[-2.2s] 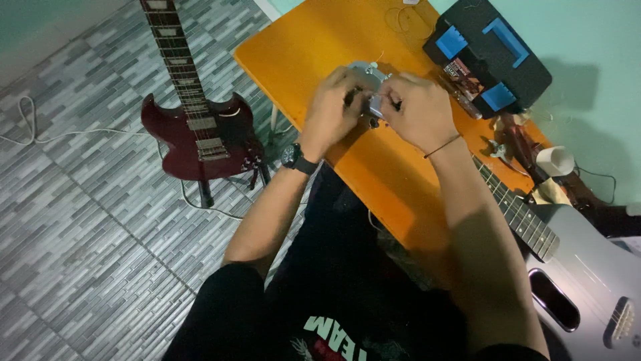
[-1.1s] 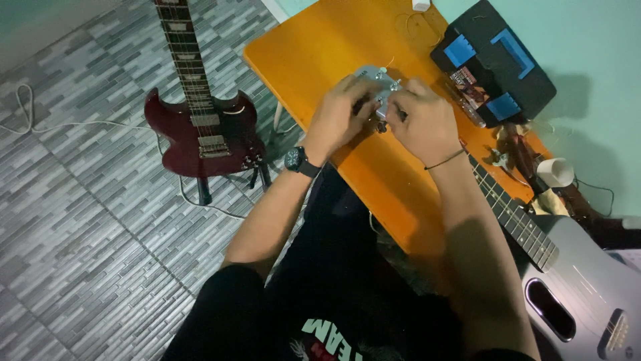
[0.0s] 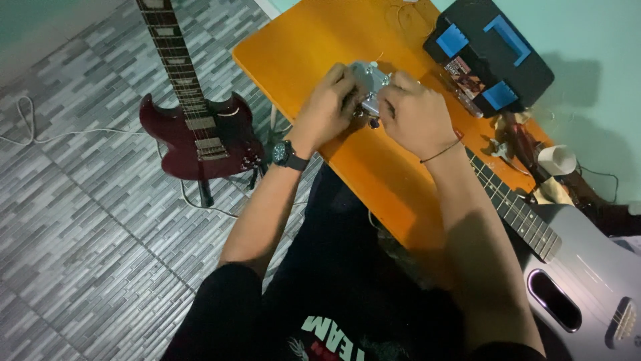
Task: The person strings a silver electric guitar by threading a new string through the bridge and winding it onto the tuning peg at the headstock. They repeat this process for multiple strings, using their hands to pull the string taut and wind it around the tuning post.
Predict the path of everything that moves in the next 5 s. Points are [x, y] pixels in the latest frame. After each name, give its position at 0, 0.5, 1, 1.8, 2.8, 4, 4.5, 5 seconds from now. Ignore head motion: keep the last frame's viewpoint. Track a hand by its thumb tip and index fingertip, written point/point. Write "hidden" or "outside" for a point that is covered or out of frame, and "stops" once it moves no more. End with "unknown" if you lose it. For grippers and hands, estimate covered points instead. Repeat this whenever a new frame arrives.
left hand: [358, 94]/[356, 93] [362, 94]/[362, 94] [360, 95]/[363, 91] [365, 92]/[367, 89] [365, 97]/[372, 81] [380, 91]/[377, 91] [365, 92]/[367, 88] [366, 92]/[370, 88]
right hand: [382, 99]/[383, 103] [384, 98]/[384, 103] [383, 99]/[381, 101] [382, 96]/[381, 97] [386, 93]/[384, 98] [387, 98]/[384, 91] [393, 91]/[393, 93] [388, 92]/[384, 94]

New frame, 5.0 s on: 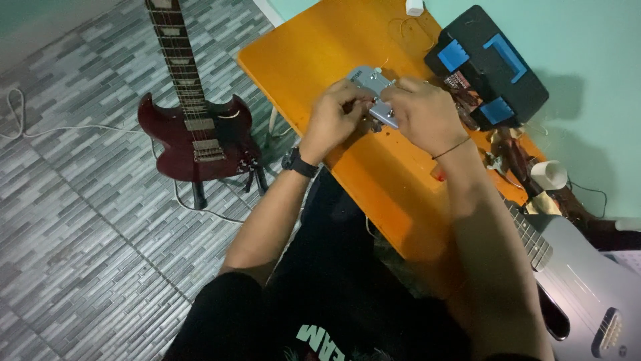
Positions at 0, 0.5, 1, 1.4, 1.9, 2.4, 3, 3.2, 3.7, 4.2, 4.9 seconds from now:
silver guitar: [538, 254] [540, 255] [540, 254] [540, 255] [540, 255] [543, 255] [541, 258] [550, 259] [550, 258] [539, 252] [535, 254]
thin guitar string: [377, 99] [378, 102] [378, 101] [380, 100] [389, 95] [389, 90] [396, 105] [404, 115] [394, 102] [383, 101] [381, 105]
left hand: [370, 102]/[374, 98] [368, 102]/[374, 100] [368, 103]/[374, 99] [374, 104]/[376, 96] [378, 106]/[382, 99] [377, 101]/[382, 99] [388, 104]/[390, 97] [391, 116]/[394, 111] [385, 102]/[386, 101] [364, 94]/[357, 66] [378, 104]/[373, 96]
right hand: [391, 102]/[388, 105] [390, 99]/[382, 100] [389, 99]/[379, 98] [389, 99]/[383, 98] [398, 101]/[398, 108] [386, 97]/[387, 99] [397, 109]/[391, 101] [398, 126]/[400, 118] [394, 112]/[395, 105] [396, 101]/[390, 98] [396, 108]/[393, 109]

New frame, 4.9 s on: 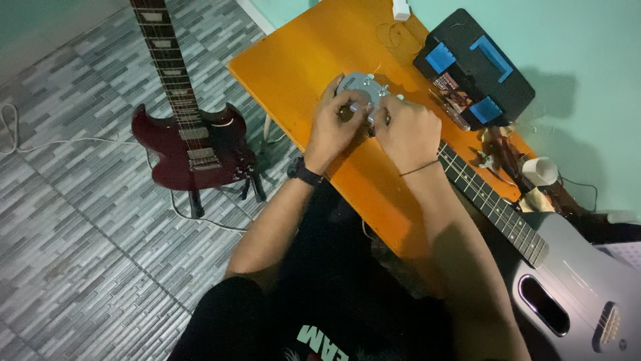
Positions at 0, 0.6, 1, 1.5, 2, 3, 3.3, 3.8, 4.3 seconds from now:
silver guitar: [530, 249] [532, 248] [526, 249] [522, 247] [518, 246] stops
left hand: [370, 107]/[365, 100] [368, 106]/[363, 104] [362, 111]/[363, 107] stops
right hand: [387, 111]/[385, 112] [387, 108]/[383, 126] [384, 107]/[380, 132] [380, 105]/[377, 113] [376, 105]/[378, 117] [377, 111]/[373, 117] [381, 109]/[375, 114] [383, 109]/[377, 116] [381, 111]/[373, 110]

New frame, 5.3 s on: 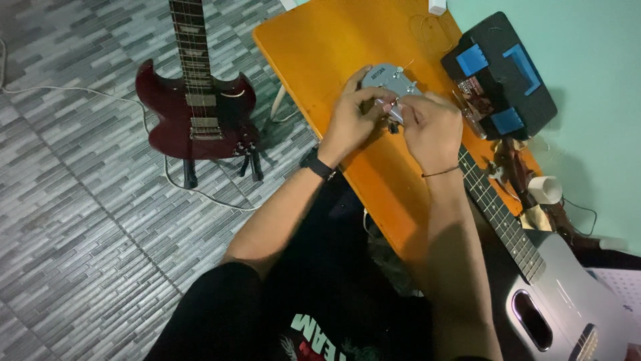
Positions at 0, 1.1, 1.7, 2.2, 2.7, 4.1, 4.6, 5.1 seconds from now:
silver guitar: [529, 265] [534, 266] [535, 266] [533, 266] [529, 265] [532, 270] [537, 269] [542, 271]
thin guitar string: [396, 101] [400, 96] [403, 102] [401, 101] [397, 102] [398, 108] [401, 108] [404, 111]
right hand: [406, 102]/[399, 104] [406, 102]/[402, 102] [415, 110]/[415, 120] [413, 105]/[409, 109] [411, 101]/[408, 100] [417, 121]/[403, 121] [412, 113]/[403, 108] [416, 119]/[413, 114]

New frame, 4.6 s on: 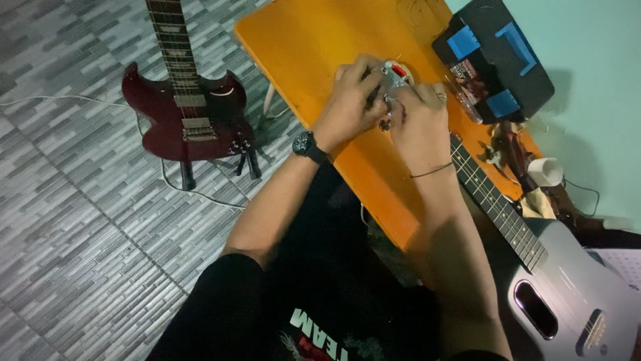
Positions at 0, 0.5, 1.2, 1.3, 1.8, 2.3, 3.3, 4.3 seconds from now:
silver guitar: [531, 255] [536, 257] [543, 258] [543, 258] [543, 258] [543, 259] [546, 245] [554, 246]
thin guitar string: [387, 97] [390, 100] [399, 105] [399, 105] [397, 106] [398, 104] [412, 81] [422, 88]
left hand: [377, 96]/[381, 88] [377, 94]/[378, 92] [376, 96]/[376, 97] [374, 96]/[376, 97] [377, 90]/[380, 91] [379, 90]/[381, 96] [393, 59]/[387, 64] [395, 64]/[392, 70]
right hand: [399, 101]/[389, 97] [403, 108]/[399, 102] [416, 129]/[413, 115] [424, 127]/[414, 119] [416, 111]/[413, 115] [410, 113]/[404, 118] [440, 113]/[430, 98] [444, 124]/[446, 108]

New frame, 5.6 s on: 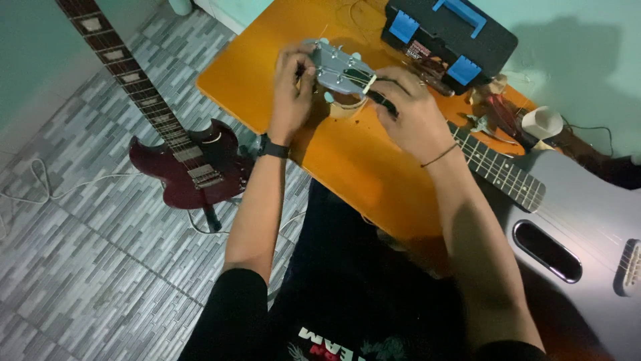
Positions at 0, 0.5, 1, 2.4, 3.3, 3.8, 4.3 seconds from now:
silver guitar: [527, 194] [505, 191] [505, 182] [495, 189] [503, 190] stops
thin guitar string: [345, 77] [322, 84] [329, 84] [297, 75] [313, 74] [305, 78] [305, 78]
red string winder: [422, 119] [422, 119] [431, 121] [310, 83] [292, 81] [274, 153] [285, 122]
left hand: [308, 63]/[312, 72] [294, 75]/[296, 81] [301, 74]/[299, 82] [291, 72]/[294, 82] [262, 79]/[259, 86] [276, 144]/[279, 130] [275, 125]/[285, 115]
right hand: [376, 102]/[371, 86] [353, 112]/[335, 86] [436, 116]/[460, 126] [320, 87]/[319, 73] [319, 88]/[320, 82] [314, 83]/[316, 85] [316, 82]/[319, 82]

